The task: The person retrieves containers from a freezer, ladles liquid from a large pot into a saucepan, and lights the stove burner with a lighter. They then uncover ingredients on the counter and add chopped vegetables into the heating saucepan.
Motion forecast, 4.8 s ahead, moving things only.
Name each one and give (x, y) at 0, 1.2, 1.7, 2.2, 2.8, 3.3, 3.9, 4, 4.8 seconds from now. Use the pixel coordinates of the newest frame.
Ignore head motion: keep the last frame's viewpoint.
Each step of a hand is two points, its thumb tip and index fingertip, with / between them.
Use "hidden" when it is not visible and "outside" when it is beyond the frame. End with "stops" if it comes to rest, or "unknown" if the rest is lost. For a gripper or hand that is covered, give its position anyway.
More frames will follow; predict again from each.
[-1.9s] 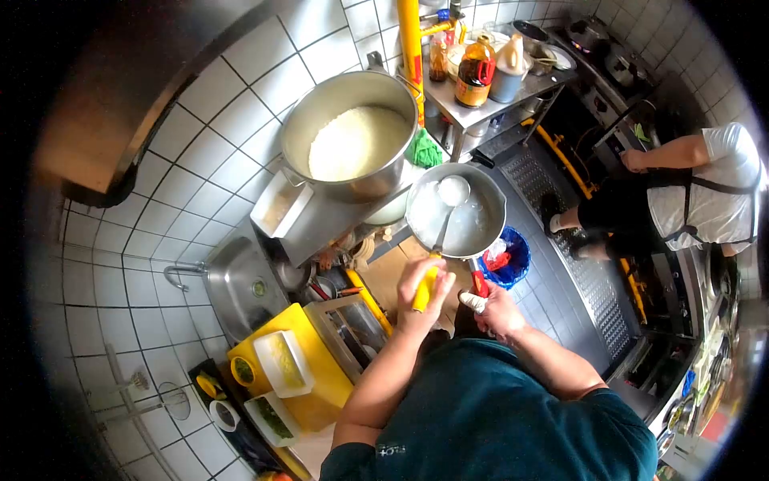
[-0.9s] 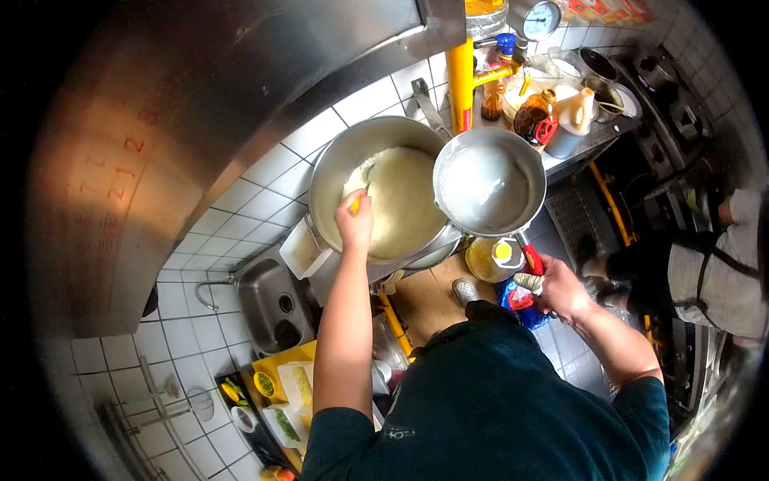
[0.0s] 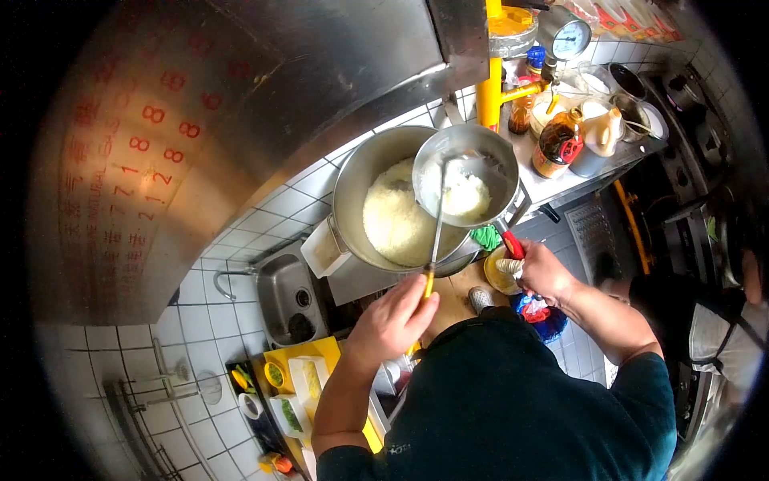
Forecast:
steel saucepan with red handle: (465, 176) (475, 165) (467, 168) (481, 168) (386, 266) outside outside outside outside
ladle with yellow handle: (435, 247) (347, 218) (393, 226) (376, 211) (402, 333) outside outside outside outside
left hand: (426, 306)/(433, 291) (331, 259)/(326, 248) (408, 272)/(407, 253) (365, 217)/(368, 212) (418, 386)/(416, 371) outside outside outside outside
right hand: (500, 263)/(504, 264) (512, 251)/(516, 252) (502, 251)/(505, 249) (515, 252)/(518, 252) (477, 306)/(477, 277) outside outside outside outside

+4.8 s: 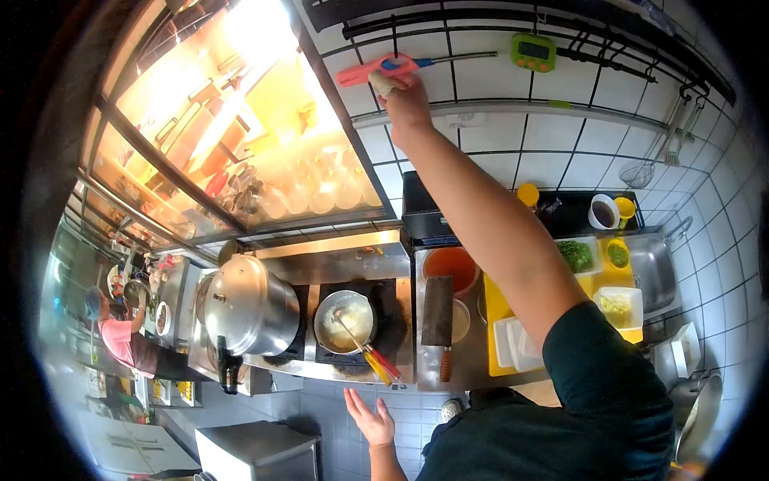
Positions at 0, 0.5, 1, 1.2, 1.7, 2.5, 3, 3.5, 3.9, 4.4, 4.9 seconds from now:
pink long-neck lighter: (402, 65) (416, 64) (316, 243) (325, 391) (335, 422) (365, 382) (369, 379) (364, 380) (359, 368) (393, 64) (418, 62)
left hand: (378, 401)/(351, 390) (370, 427)/(346, 420) (355, 411)/(332, 403) (329, 411)/(316, 402) (322, 416)/(329, 411) (368, 379)/(361, 376) (365, 379)/(365, 382) (365, 378)/(367, 381) (366, 375)/(373, 372) (366, 381)/(372, 379) (368, 385)/(374, 379)
right hand: (366, 81)/(381, 70) (362, 64)/(373, 67) (284, 288)/(295, 255) (328, 424)/(328, 414) (352, 442)/(350, 425) (367, 384)/(370, 391) (372, 384)/(374, 389) (366, 386)/(370, 389) (372, 388)/(370, 355) (412, 85)/(409, 52) (435, 83)/(430, 52)

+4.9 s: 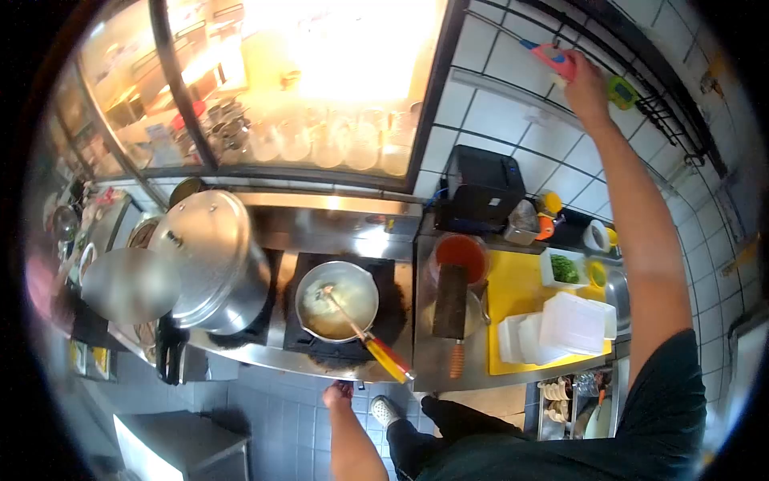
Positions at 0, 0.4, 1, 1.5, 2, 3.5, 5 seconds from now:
black gas valve handle: (344, 386) (347, 381) (350, 380) (352, 378) (354, 377) (358, 365) (355, 382)
left hand: (332, 383)/(337, 376) (335, 377)/(338, 380) (337, 376)/(338, 379) (337, 375)/(340, 377) (337, 376)/(341, 375) (338, 373)/(342, 374) (355, 401)/(357, 404)
right hand: (555, 76)/(565, 52) (564, 273)/(584, 226) (532, 449)/(529, 430) (531, 453)/(532, 437) (529, 452)/(529, 434) (550, 451)/(549, 433) (557, 439)/(554, 431)

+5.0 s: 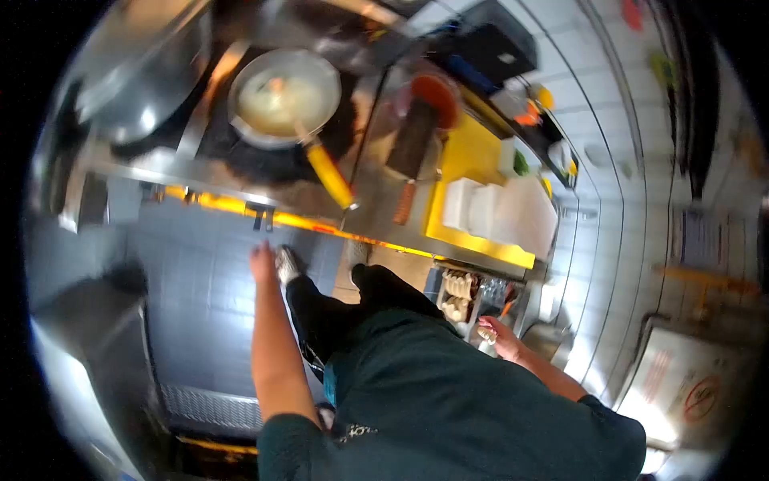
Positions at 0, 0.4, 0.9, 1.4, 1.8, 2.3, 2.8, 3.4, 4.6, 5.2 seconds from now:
white tub of chopped greens: (519, 162) (519, 162) (519, 162) (519, 162) (519, 162) (519, 166) (541, 184) (542, 295) stops
translucent white plastic lid: (526, 216) (526, 216) (526, 216) (526, 216) (526, 216) (526, 216) (526, 216) (526, 216) (527, 217) (584, 243)
left hand: (265, 241)/(266, 245) (357, 294)/(345, 284) (494, 235)/(486, 216) (525, 225)/(514, 209) (519, 235)/(506, 220) (524, 234)/(513, 220) (529, 232)/(515, 218) (525, 196)/(511, 181) (539, 244)/(550, 228) (610, 242)/(615, 228)
right hand: (480, 332)/(477, 323) (510, 310)/(511, 303) (543, 256)/(542, 251) (556, 205)/(568, 201) (550, 190)/(559, 183) (537, 183)/(536, 190) (557, 207)/(553, 208) (538, 317)/(534, 316) (555, 221)/(555, 220) (604, 228)/(608, 224)

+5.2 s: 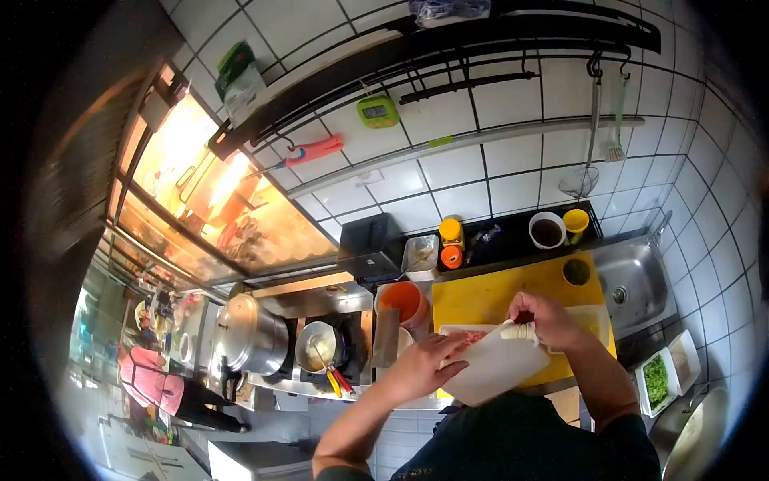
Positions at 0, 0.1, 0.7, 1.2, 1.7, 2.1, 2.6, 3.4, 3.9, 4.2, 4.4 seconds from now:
translucent white plastic lid: (495, 363) (497, 366) (286, 60) hidden hidden hidden hidden hidden hidden hidden hidden
white tub of pink minced meat: (473, 340) (473, 340) (473, 340) (477, 351) (516, 304) (481, 293) (458, 287) stops
white tub of dark chopped pieces: hidden hidden hidden hidden (472, 358) (472, 358) (472, 358) (472, 357) (472, 356) (473, 354) (483, 347)
left hand: (464, 364)/(466, 341) (468, 369)/(476, 353) (238, 102)/(248, 95) (284, 220)/(293, 186) (433, 376)/(424, 369) (442, 377)/(434, 372) (478, 382)/(482, 344) (455, 346)/(455, 339) (236, 88)/(247, 78) (284, 172)/(291, 145) (409, 307)/(402, 292)
right hand: (509, 330)/(513, 320) (512, 333)/(516, 321) (528, 330)/(539, 317) (510, 349)/(523, 350) (549, 297)/(551, 297) (502, 282)/(509, 286) (496, 319)/(499, 320) (492, 309)/(494, 297) (506, 350)/(516, 344) (500, 348)/(511, 348) (514, 338)/(520, 340)

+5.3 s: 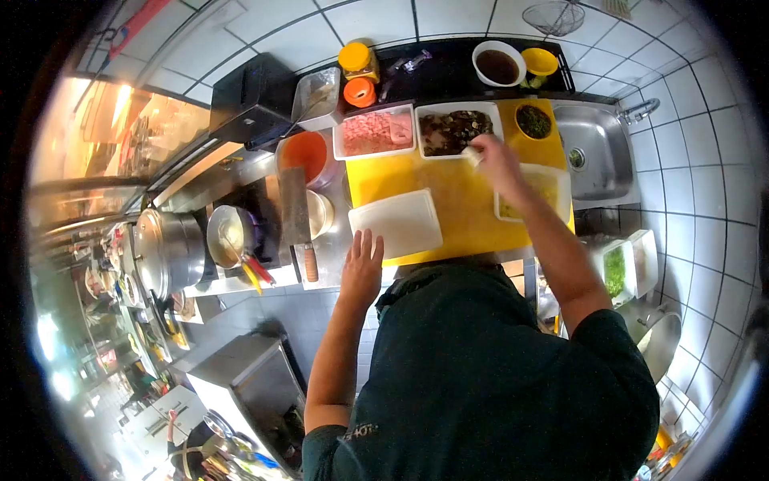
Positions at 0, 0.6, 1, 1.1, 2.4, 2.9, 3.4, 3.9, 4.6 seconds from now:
small yellow bowl of scallions: (533, 121) (533, 121) (533, 121) (533, 121) (531, 118) (530, 118) (593, 141) (622, 243) (544, 227)
translucent white plastic lid: (395, 225) (396, 228) (407, 245) (403, 247) hidden hidden hidden hidden hidden
white tub of brown shredded food: (395, 228) (395, 228) (395, 228) (395, 228) (395, 228) (398, 223) (406, 214) (558, 138) (552, 117)
left hand: (378, 262)/(382, 239) (386, 261)/(397, 240) (379, 243)/(376, 220) (375, 245)/(376, 235) unknown
right hand: (475, 157)/(472, 145) (414, 192)/(423, 186) (398, 203)/(401, 190) (407, 204)/(412, 184) (526, 134)/(544, 100) (519, 132)/(537, 96) (580, 153)/(606, 123) (605, 248)/(645, 226) (528, 248)/(557, 198)

